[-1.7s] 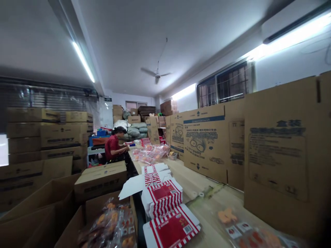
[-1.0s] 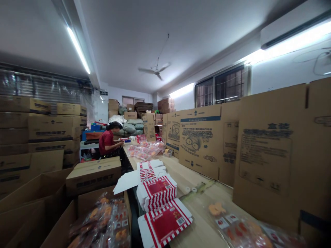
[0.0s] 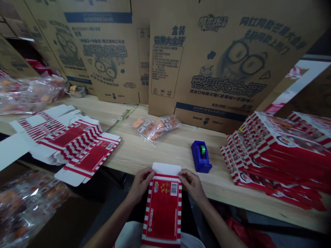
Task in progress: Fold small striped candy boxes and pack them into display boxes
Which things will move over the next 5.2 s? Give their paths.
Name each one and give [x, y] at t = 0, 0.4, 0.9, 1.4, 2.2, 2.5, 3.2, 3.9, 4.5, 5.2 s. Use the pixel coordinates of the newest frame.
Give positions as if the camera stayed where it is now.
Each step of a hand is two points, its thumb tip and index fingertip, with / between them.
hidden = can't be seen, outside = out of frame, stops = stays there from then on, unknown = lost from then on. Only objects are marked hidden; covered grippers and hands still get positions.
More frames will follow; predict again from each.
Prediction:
red striped candy box: [163, 205] [163, 206] [164, 206] [162, 210] [163, 208] [163, 210] [162, 211] [166, 206] [163, 207] [145, 205]
left hand: [156, 172]/[156, 176] [157, 175]/[156, 164] [155, 175]/[157, 175] [156, 175]/[156, 180] [158, 170]/[153, 179] [157, 180]/[158, 177] [156, 183]/[159, 182] [161, 178]/[162, 176] [160, 178]/[159, 174] [168, 175]/[167, 175]
right hand: [179, 175]/[177, 173] [179, 178]/[180, 172] [180, 177]/[178, 177] [176, 178]/[174, 180] [171, 172]/[170, 180] [173, 182]/[168, 177] [178, 186]/[174, 184] [208, 159]/[207, 159] [208, 169]/[205, 170] [167, 180]/[173, 181]

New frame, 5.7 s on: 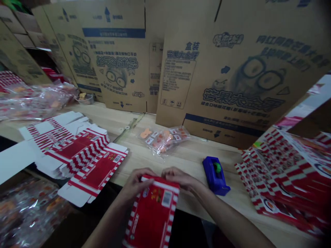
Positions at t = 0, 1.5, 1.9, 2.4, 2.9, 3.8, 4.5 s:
red striped candy box: [153, 212] [147, 185] [147, 190] [148, 194] [170, 210] [177, 247] outside
clear bag of orange candy: [155, 139] [187, 181] [184, 184] [179, 183] hidden hidden hidden
left hand: [153, 181]/[154, 180] [154, 201]/[151, 171] [155, 208]/[153, 175] [156, 211]/[152, 178] [167, 199]/[157, 176] [166, 202]/[161, 198] [171, 200]/[169, 202]

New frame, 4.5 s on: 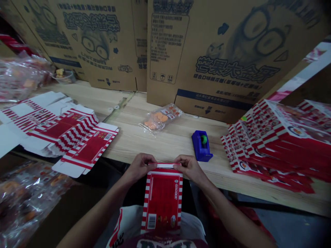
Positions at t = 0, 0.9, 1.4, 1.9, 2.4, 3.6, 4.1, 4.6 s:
red striped candy box: [163, 200] [164, 202] [165, 197] [163, 199] [169, 207] outside outside hidden
red striped candy box: [89, 149] [89, 149] [89, 149] [89, 149] [89, 149] [89, 149] [93, 149] [97, 150]
left hand: [159, 166]/[157, 168] [160, 173]/[163, 170] [160, 169]/[159, 171] [161, 169]/[158, 170] [171, 173]/[168, 172] unknown
right hand: [172, 167]/[174, 166] [176, 175]/[176, 174] [210, 150]/[210, 152] [210, 160]/[206, 162] [181, 179]/[185, 180] outside outside [198, 156]/[196, 151]

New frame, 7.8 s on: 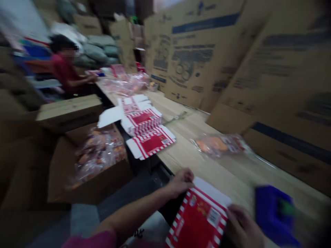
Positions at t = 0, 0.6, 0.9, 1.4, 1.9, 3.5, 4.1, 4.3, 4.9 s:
red striped candy box: [199, 219] [199, 234] [202, 235] [204, 239] [199, 214] [190, 182] [179, 172] [178, 171] [178, 176]
clear bag of orange candy: [220, 145] [220, 145] [220, 145] [220, 145] [220, 145] hidden [230, 171] [228, 186] [217, 189]
left hand: [200, 188]/[195, 181] [203, 194]/[201, 194] [205, 195]/[201, 195] [205, 196]/[204, 194] [206, 181]/[201, 173] [179, 180]/[183, 160] [178, 186]/[183, 160] [180, 186]/[182, 160] [181, 197]/[187, 167]

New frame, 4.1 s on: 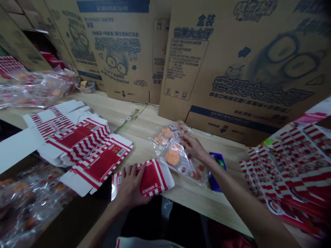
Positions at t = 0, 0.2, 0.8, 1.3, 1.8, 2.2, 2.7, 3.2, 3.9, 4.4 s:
red striped candy box: [143, 180] [142, 181] [144, 186] [153, 186] [175, 227] [176, 240] [175, 244] [176, 244] outside [178, 247]
clear bag of orange candy: [184, 157] [185, 169] [180, 175] hidden hidden hidden hidden hidden hidden hidden
left hand: [147, 195]/[144, 165] [148, 195]/[143, 166] [152, 205]/[150, 170] [165, 200]/[152, 169] [165, 206]/[159, 177] [170, 219]/[168, 197] [168, 206]/[165, 194] [168, 203]/[163, 197] [169, 203]/[169, 204] [173, 208]/[175, 206]
right hand: [180, 141]/[177, 142] [184, 150]/[179, 150] [178, 164]/[175, 158] [179, 189]/[188, 179] [195, 204]/[197, 185] [190, 214]/[192, 203] [192, 211]/[191, 195] [192, 209]/[193, 200] [192, 209]/[189, 205] [196, 210]/[193, 208]

